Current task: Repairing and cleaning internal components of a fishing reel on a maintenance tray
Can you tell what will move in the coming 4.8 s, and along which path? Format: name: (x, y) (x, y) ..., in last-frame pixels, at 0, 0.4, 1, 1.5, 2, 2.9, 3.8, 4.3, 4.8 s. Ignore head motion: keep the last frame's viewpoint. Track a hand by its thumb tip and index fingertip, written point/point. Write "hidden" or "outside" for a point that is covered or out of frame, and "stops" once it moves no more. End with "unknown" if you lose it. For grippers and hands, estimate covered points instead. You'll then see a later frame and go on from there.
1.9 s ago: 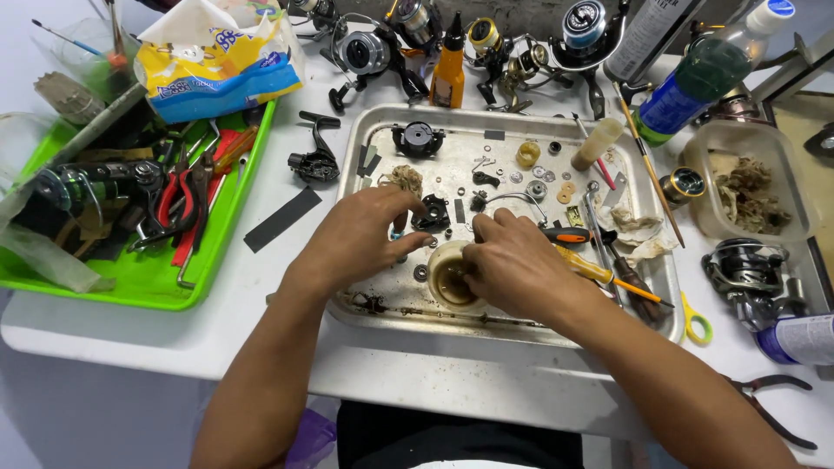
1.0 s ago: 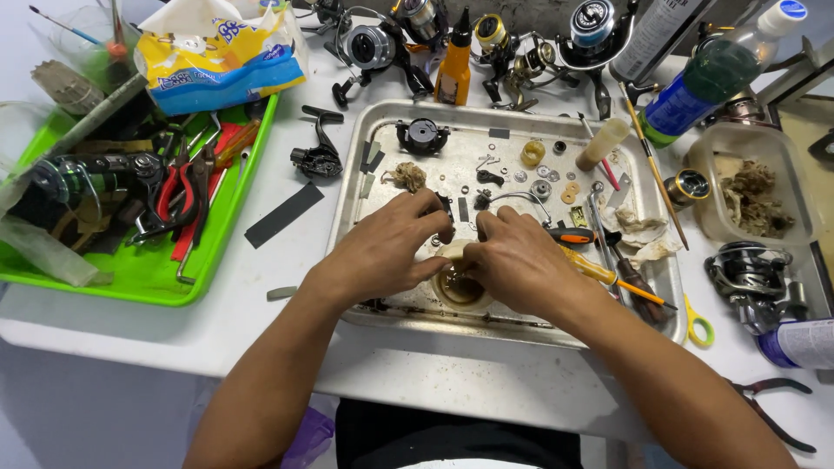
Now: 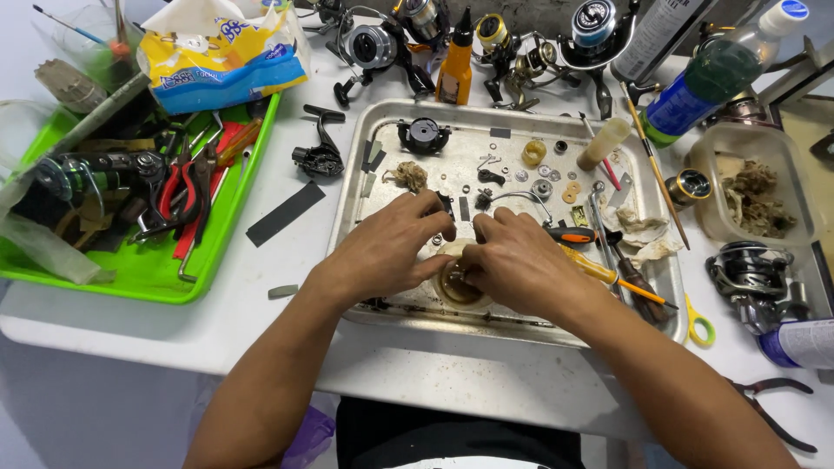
small brass pinion gear shaft: (460, 274) (460, 272) (460, 259) (472, 257) (461, 270) (463, 264) (459, 258) (471, 252) (469, 264)
left hand: (447, 259)/(451, 240) (448, 259)/(451, 238) (453, 266)/(451, 249) (471, 256)/(466, 248) (451, 255)/(449, 241) (456, 254)/(452, 238) (458, 264)/(455, 246) (468, 255)/(463, 247) (469, 235)/(462, 212)
right hand: (473, 274)/(467, 266) (469, 275)/(466, 269) (474, 265)/(483, 258) (477, 268)/(483, 257) (477, 275)/(477, 267) (476, 272)/(473, 261) (474, 264)/(480, 256) (479, 258)/(479, 251) (479, 261)/(475, 249)

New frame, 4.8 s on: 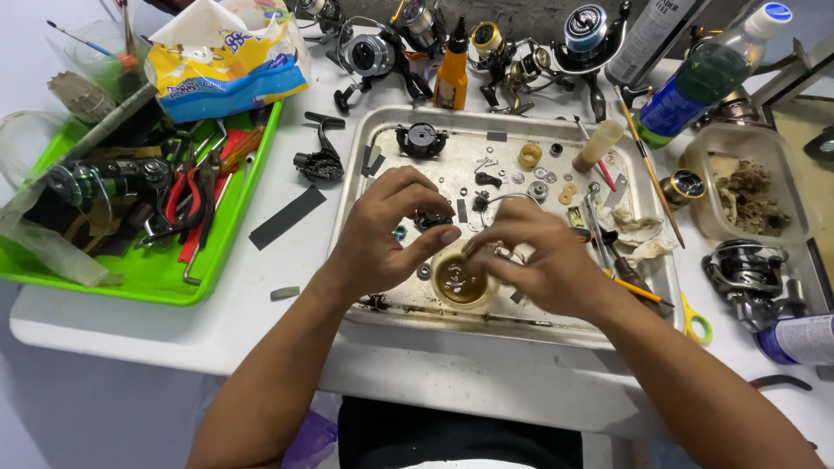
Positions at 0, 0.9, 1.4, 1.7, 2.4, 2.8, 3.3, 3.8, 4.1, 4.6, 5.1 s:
small brass pinion gear shaft: (463, 264) (467, 261) (461, 257) (463, 263) (500, 247) (486, 216) hidden hidden hidden hidden hidden
crumpled stained white tissue: (644, 236) (644, 236) (644, 236) (632, 235) (516, 232) (479, 228) (473, 223) (481, 227) (498, 231) (464, 245) (493, 240)
left hand: (460, 235)/(454, 214) (469, 268)/(460, 252) (457, 257)/(447, 251) (464, 264)/(448, 261) (479, 247)/(485, 235) (470, 225)/(467, 214) (487, 250)/(468, 187) (471, 237)/(466, 223) (475, 228)/(475, 211) (472, 239)/(469, 236) (473, 231)/(469, 234)
right hand: (472, 261)/(468, 250) (474, 268)/(481, 259) (600, 230)/(606, 196) (641, 255)/(648, 224) (528, 226)/(530, 221) (512, 251)/(495, 199) (488, 245)/(490, 229) (488, 239)/(485, 217) (494, 233)/(491, 220) (481, 246)/(479, 232) (489, 236)/(487, 229)

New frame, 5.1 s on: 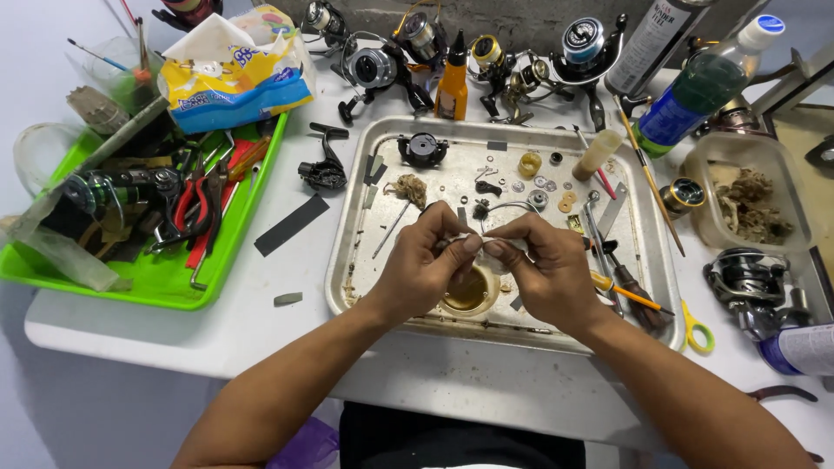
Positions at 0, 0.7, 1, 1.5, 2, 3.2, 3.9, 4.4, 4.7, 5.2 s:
small brass pinion gear shaft: hidden hidden (476, 231) (479, 233) (478, 241) (444, 197) (464, 206) stops
crumpled stained white tissue: (477, 244) (489, 231) (490, 234) (494, 237) (491, 234) (668, 169) (632, 214) stops
left hand: (473, 238)/(469, 240) (475, 238)/(471, 226) (473, 240)/(476, 220) (469, 236)/(470, 217) (483, 254)/(481, 223) (426, 194)/(430, 198) (451, 218)/(449, 210) (450, 216)/(442, 211) (446, 210)/(454, 195) (448, 210)/(455, 188)
right hand: (488, 242)/(487, 236) (502, 243)/(499, 212) (504, 235)/(495, 217) (522, 233)/(495, 209) (505, 237)/(498, 229) (705, 149)/(700, 157) (608, 227)/(633, 199) (546, 304)/(545, 296) (541, 302)/(537, 287) (534, 302)/(521, 287)

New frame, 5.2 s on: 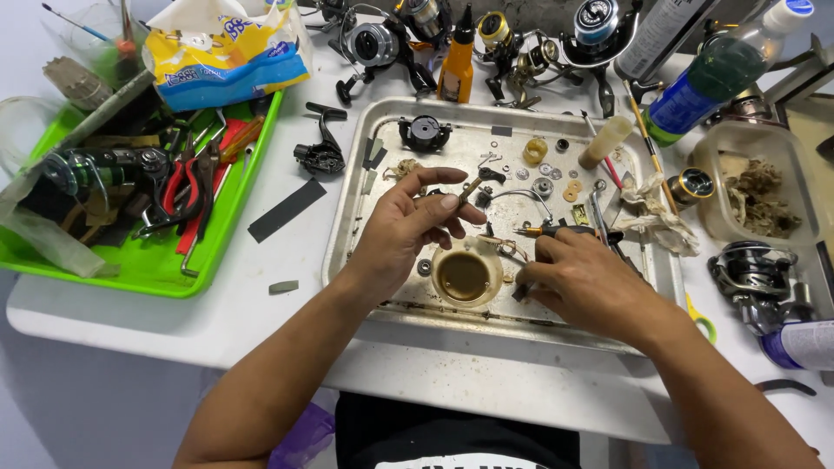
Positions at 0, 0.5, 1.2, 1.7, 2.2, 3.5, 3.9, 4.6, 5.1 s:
small brass pinion gear shaft: (468, 190) (467, 189) (322, 208) hidden hidden (253, 144) (408, 127) (438, 157) (510, 267)
left hand: (454, 198)/(461, 175) (454, 202)/(470, 181) (338, 230)/(326, 208) unknown
right hand: (537, 294)/(524, 278) (558, 284)/(554, 275) (552, 267)/(549, 250) (555, 253)/(554, 235) (609, 234)/(611, 214) (584, 259)/(585, 242) (627, 219)/(631, 207) (563, 221)/(565, 214) (563, 216)/(565, 214)

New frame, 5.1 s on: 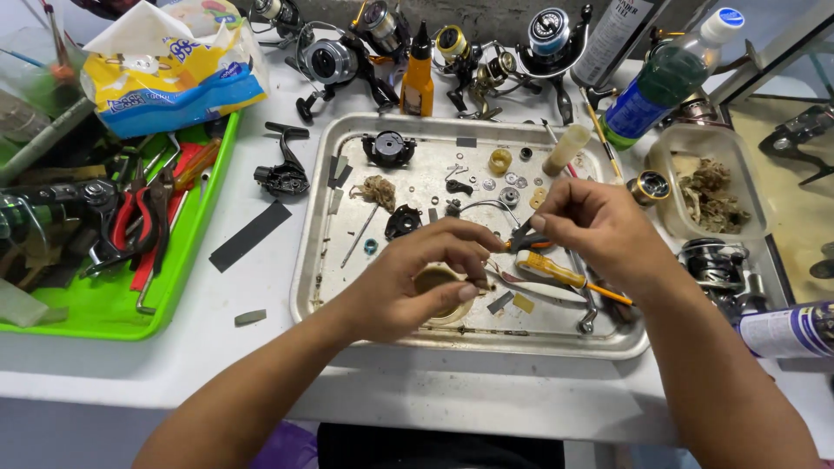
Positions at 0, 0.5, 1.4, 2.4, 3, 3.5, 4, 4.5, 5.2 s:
small brass pinion gear shaft: (480, 284) (481, 291) (470, 265) (482, 251) (477, 260) (476, 264) (477, 266) (479, 266) (479, 259)
small gray sandpaper strip: (521, 237) (503, 251) (494, 249) (482, 262) (482, 263) (480, 265) (482, 267) stops
left hand: (474, 283)/(482, 276) (478, 293)/(484, 286) (463, 269)/(468, 257) (480, 281)/(480, 251) (480, 284)/(476, 257) (474, 277)/(473, 259) (467, 271)/(469, 263) stops
right hand: (531, 226)/(532, 223) (512, 248)/(514, 248) (503, 248)/(498, 247) (484, 260)/(489, 241) (487, 264)/(486, 252) (485, 274)/(487, 272) (488, 269)/(482, 275) stops

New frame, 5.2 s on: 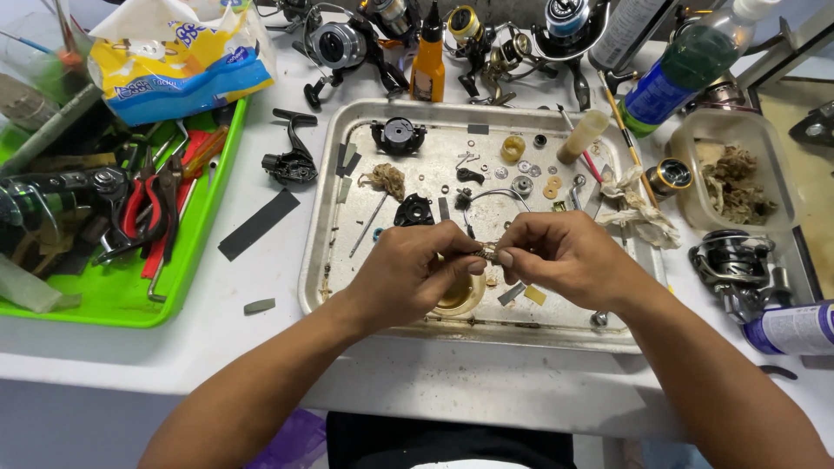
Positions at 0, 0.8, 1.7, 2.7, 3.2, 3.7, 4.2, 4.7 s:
right hand: (500, 259)/(497, 265) (496, 260)/(498, 268) (496, 263)/(498, 269) (496, 261)/(497, 282) (495, 261)/(500, 279) (495, 261)/(497, 278) (494, 260)/(501, 279) (494, 264)/(505, 284)

